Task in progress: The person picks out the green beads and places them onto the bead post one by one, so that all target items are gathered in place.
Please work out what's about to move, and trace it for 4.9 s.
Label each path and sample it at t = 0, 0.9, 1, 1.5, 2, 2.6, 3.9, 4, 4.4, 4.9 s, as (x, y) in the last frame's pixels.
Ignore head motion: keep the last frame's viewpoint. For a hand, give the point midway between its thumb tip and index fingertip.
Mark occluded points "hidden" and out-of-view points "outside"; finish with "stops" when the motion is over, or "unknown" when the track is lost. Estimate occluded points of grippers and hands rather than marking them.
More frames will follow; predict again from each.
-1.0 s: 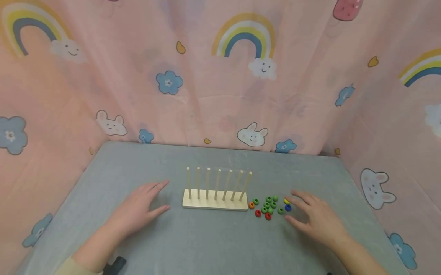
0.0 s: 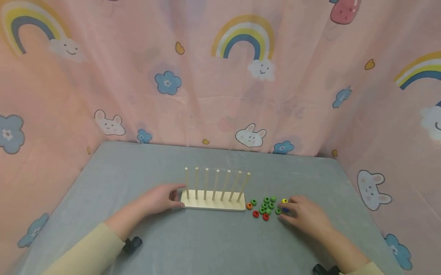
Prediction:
green bead: (278, 212) (278, 211) (278, 211) (277, 200) (267, 185) (253, 173) (244, 186) (243, 188) (240, 196) (238, 200)
right hand: (285, 212) (284, 214) (285, 213) (284, 202) (273, 187) (260, 175) (251, 189) (250, 192) (247, 199) (245, 202)

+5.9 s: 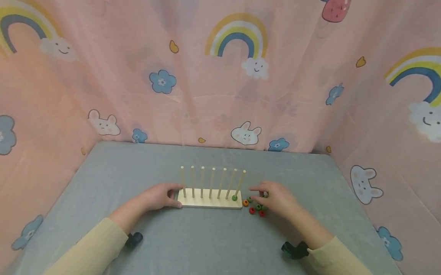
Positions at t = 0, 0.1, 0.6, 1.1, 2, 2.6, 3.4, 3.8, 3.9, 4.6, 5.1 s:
green bead: (269, 196) (269, 196) (269, 196) (269, 196) (267, 194) (268, 188) (254, 172) (249, 171) (247, 171) (244, 173) (239, 188)
right hand: (256, 194) (261, 194) (280, 195) (276, 195) (274, 195) (273, 189) (259, 174) (254, 172) (253, 172) (248, 176) (244, 192)

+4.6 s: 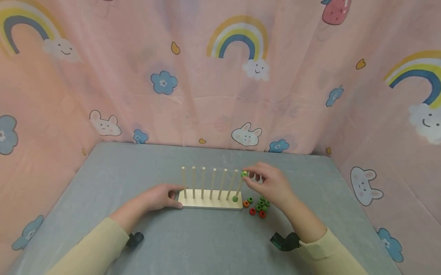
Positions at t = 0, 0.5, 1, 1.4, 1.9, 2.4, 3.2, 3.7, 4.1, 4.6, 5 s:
green bead: (245, 174) (239, 188) (236, 196) stops
green bead: (267, 202) (267, 202) (267, 202) (267, 202) (267, 202) (267, 202) (267, 202) (269, 197) (267, 188) (257, 175) (251, 171)
right hand: (248, 176) (244, 193) (242, 199) (244, 196) (261, 193) (279, 198) (273, 204) (276, 198) (272, 190) (263, 177) (257, 172)

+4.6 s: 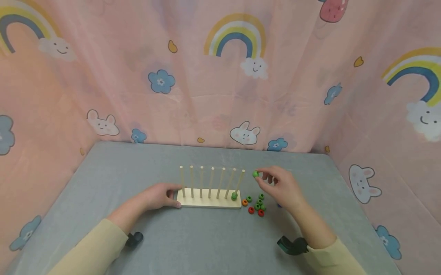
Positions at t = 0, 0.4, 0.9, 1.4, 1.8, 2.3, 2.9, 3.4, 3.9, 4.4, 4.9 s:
green bead: (256, 174) (249, 169) (244, 170) (242, 172) (238, 183) (235, 192) stops
right hand: (261, 176) (255, 171) (249, 171) (247, 174) (244, 186) (241, 195) (246, 187) (266, 190) (272, 194) (267, 196) (267, 196)

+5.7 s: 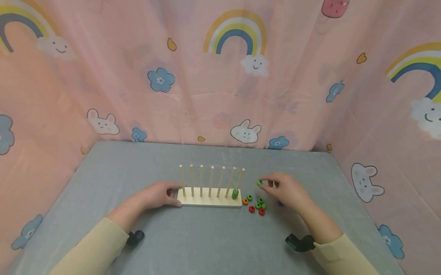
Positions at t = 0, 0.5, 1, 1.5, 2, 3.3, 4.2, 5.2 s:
green bead: (260, 183) (252, 169) (246, 168) (243, 169) (240, 177) (236, 190) stops
right hand: (265, 184) (257, 170) (253, 168) (249, 170) (246, 180) (249, 189) (271, 204) (270, 208)

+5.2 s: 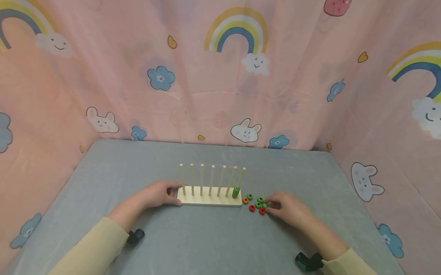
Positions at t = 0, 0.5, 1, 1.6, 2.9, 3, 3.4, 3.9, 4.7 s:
green bead: (265, 205) (265, 198) (259, 184) (251, 168) (243, 169) (243, 170) (241, 177) (238, 185) (238, 187)
right hand: (270, 207) (270, 199) (264, 185) (256, 168) (249, 170) (248, 171) (245, 181) (243, 188) (257, 191)

